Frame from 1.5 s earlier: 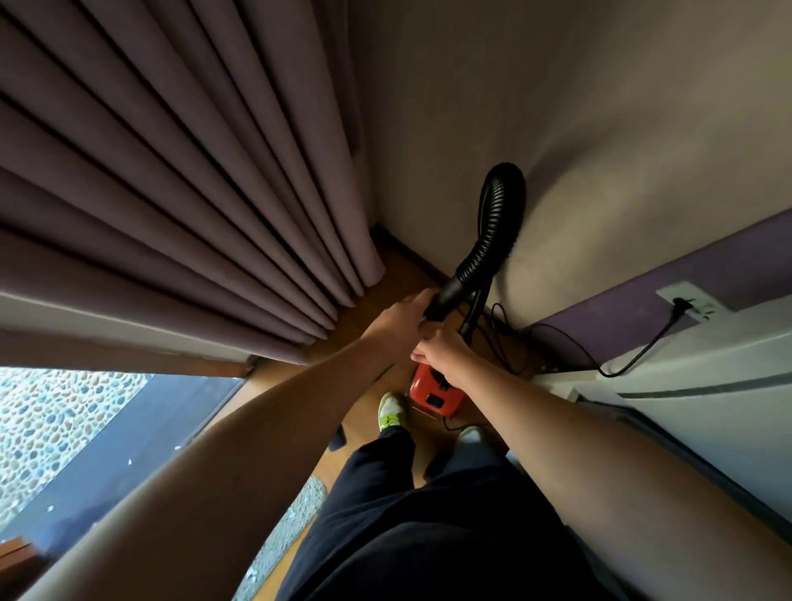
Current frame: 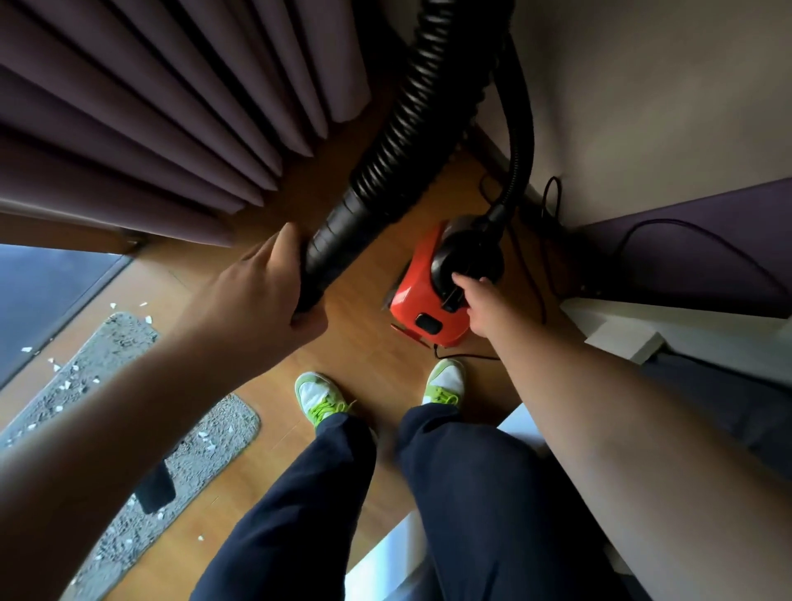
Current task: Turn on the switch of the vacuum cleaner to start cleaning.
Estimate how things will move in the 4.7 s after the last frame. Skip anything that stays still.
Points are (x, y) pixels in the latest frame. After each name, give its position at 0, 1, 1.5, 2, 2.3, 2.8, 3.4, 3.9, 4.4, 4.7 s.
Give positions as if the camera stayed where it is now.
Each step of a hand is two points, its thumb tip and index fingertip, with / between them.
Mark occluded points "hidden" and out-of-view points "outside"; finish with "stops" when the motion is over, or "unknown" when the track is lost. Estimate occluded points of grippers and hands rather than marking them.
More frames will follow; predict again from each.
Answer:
black vacuum wand with floor nozzle and hose: (254, 341) (130, 457) (81, 504) (101, 490) (75, 533) outside outside outside (163, 542) (183, 520)
red and black vacuum cleaner canister: (443, 283) (349, 301) (306, 310) stops

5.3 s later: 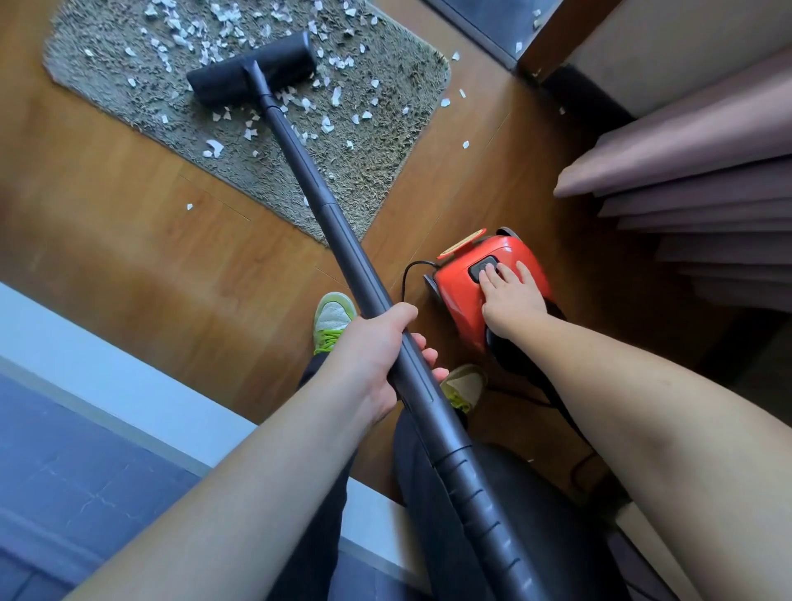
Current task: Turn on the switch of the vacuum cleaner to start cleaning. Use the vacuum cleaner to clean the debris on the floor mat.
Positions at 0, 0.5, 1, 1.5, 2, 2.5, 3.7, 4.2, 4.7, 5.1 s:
black vacuum wand with floor nozzle and hose: (363, 279) (357, 253) (310, 234) (329, 277) (254, 279) (147, 214) (140, 284) (87, 213) (198, 257) (164, 232)
left hand: (420, 313)/(404, 320) (394, 264)/(387, 306) (388, 258)/(385, 279) (398, 327)/(362, 317) (333, 328)/(331, 320) (252, 266)/(239, 273) (235, 310)/(233, 307) (185, 241)/(191, 249) (295, 303)/(272, 295) (261, 269)/(251, 266)
right hand: (482, 309)/(479, 268) (437, 306)/(421, 339) (365, 407)/(370, 413) (382, 504)/(394, 464) (272, 487)/(288, 467) (165, 393)/(202, 379) (167, 471)/(198, 463) (110, 373)/(152, 359) (245, 478)/(268, 446) (194, 429)/(208, 427)

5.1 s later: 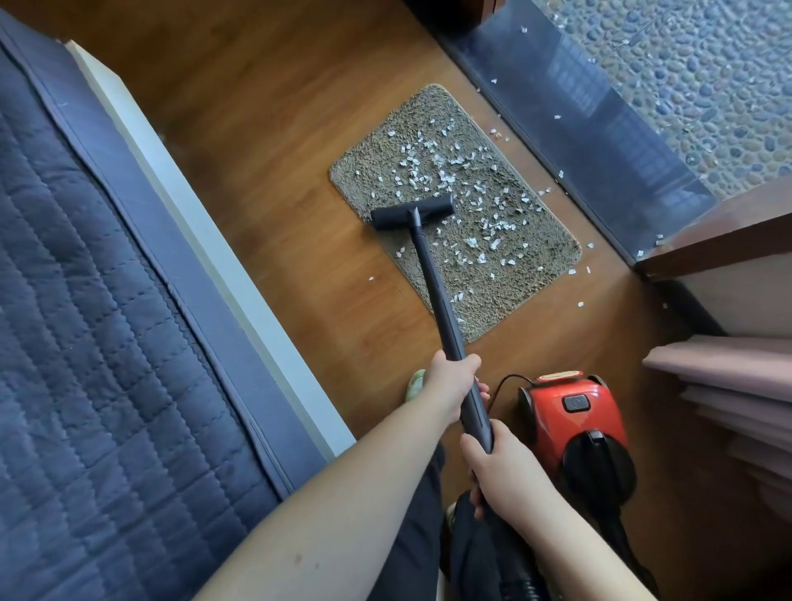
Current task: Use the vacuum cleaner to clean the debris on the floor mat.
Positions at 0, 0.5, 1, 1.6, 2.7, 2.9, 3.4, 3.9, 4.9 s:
black vacuum wand with floor nozzle and hose: (449, 332) (430, 271) (461, 314) (452, 257) (453, 274) (442, 244) (419, 204) (421, 180) (450, 189)
left hand: (475, 362)/(457, 354) (453, 296)/(442, 296) (487, 348)/(471, 343) (474, 288)/(464, 288) (474, 301)/(463, 300) (465, 277)/(456, 279) (442, 227)/(438, 235) (445, 204)/(441, 212) (472, 216)/(463, 221)
right hand: (463, 433)/(465, 434) (434, 347)/(438, 357) (472, 413)/(474, 415) (459, 339)/(461, 350) (462, 352)/(464, 362) (449, 324)/(453, 336) (425, 263)/(425, 277) (428, 233)/(431, 249) (453, 248)/(456, 263)

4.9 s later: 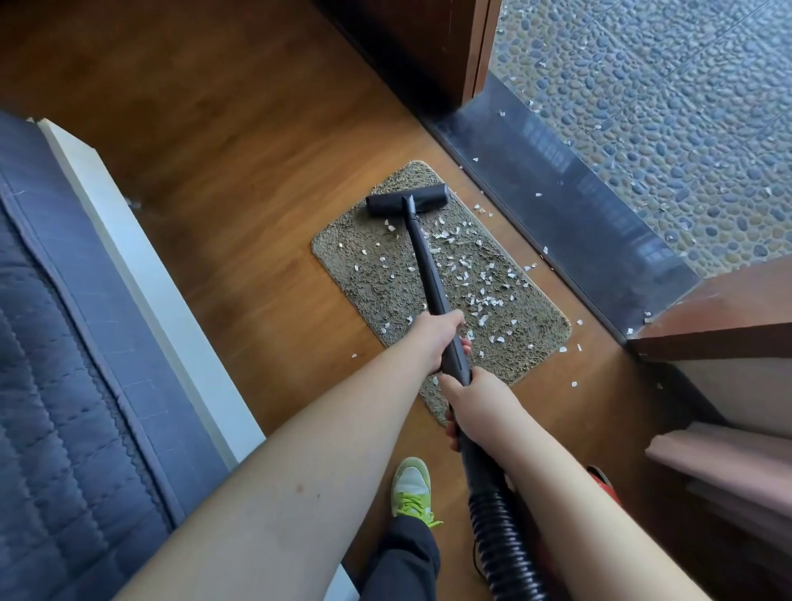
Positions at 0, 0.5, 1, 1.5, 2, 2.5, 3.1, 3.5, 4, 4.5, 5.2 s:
black vacuum wand with floor nozzle and hose: (437, 300) (440, 326) (450, 408) (482, 463) (515, 534) outside outside outside outside outside (518, 584)
left hand: (461, 323)/(451, 324) (464, 353)/(456, 349) (474, 441)/(465, 432) (508, 493)/(495, 477) (533, 557)/(514, 536) outside outside/(528, 587) outside/(558, 595) outside outside outside/(506, 570)
right hand: (442, 377)/(446, 392) (444, 415)/(448, 425) (462, 538)/(466, 530) outside outside outside outside outside outside outside outside

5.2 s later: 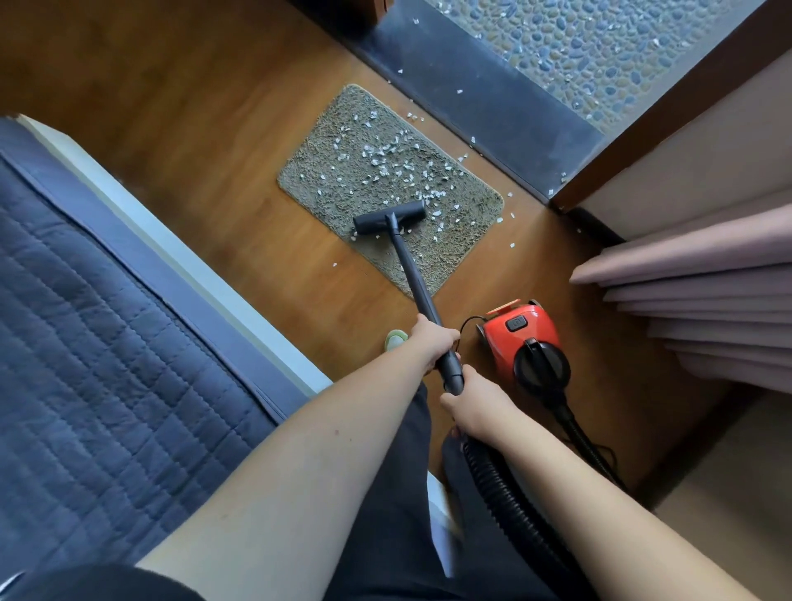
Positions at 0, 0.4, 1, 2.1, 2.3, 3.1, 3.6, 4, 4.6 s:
black vacuum wand with floor nozzle and hose: (427, 310) (441, 343) (420, 305) (387, 300) (399, 314) (382, 291) (402, 326) (372, 312) (372, 332)
left hand: (452, 339)/(432, 323) (477, 378)/(436, 352) (447, 333)/(424, 317) (416, 326)/(393, 313) (428, 338)/(395, 320) (416, 314)/(391, 301) (433, 347)/(397, 329) (406, 335)/(382, 324) (413, 356)/(380, 341)
right hand: (445, 395)/(453, 379) (475, 449)/(476, 419) (435, 390)/(445, 375) (405, 380)/(416, 357) (421, 399)/(431, 375) (399, 365)/(409, 348) (429, 414)/(435, 391) (395, 393)/(405, 379) (404, 424)/(411, 404)

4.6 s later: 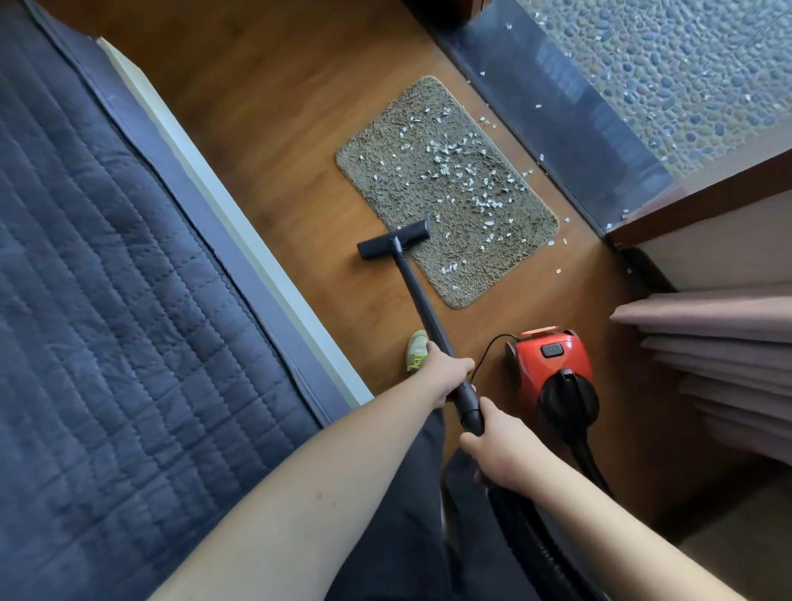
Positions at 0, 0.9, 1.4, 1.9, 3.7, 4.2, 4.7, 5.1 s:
black vacuum wand with floor nozzle and hose: (434, 331) (418, 308) (460, 337) (516, 396) (518, 436) (518, 428) (516, 420) (517, 408)
left hand: (468, 364)/(431, 341) (445, 333)/(428, 322) (485, 364)/(447, 339) (540, 424)/(502, 393) (542, 459)/(500, 428) (544, 452)/(506, 420) (542, 450)/(509, 425) (541, 432)/(506, 406)
right hand: (465, 434)/(469, 414) (432, 388)/(446, 371) (475, 430)/(485, 412) (532, 507)/(537, 486) (545, 562)/(548, 537) (544, 555)/(550, 530) (548, 535)/(546, 522) (540, 518)/(549, 496)

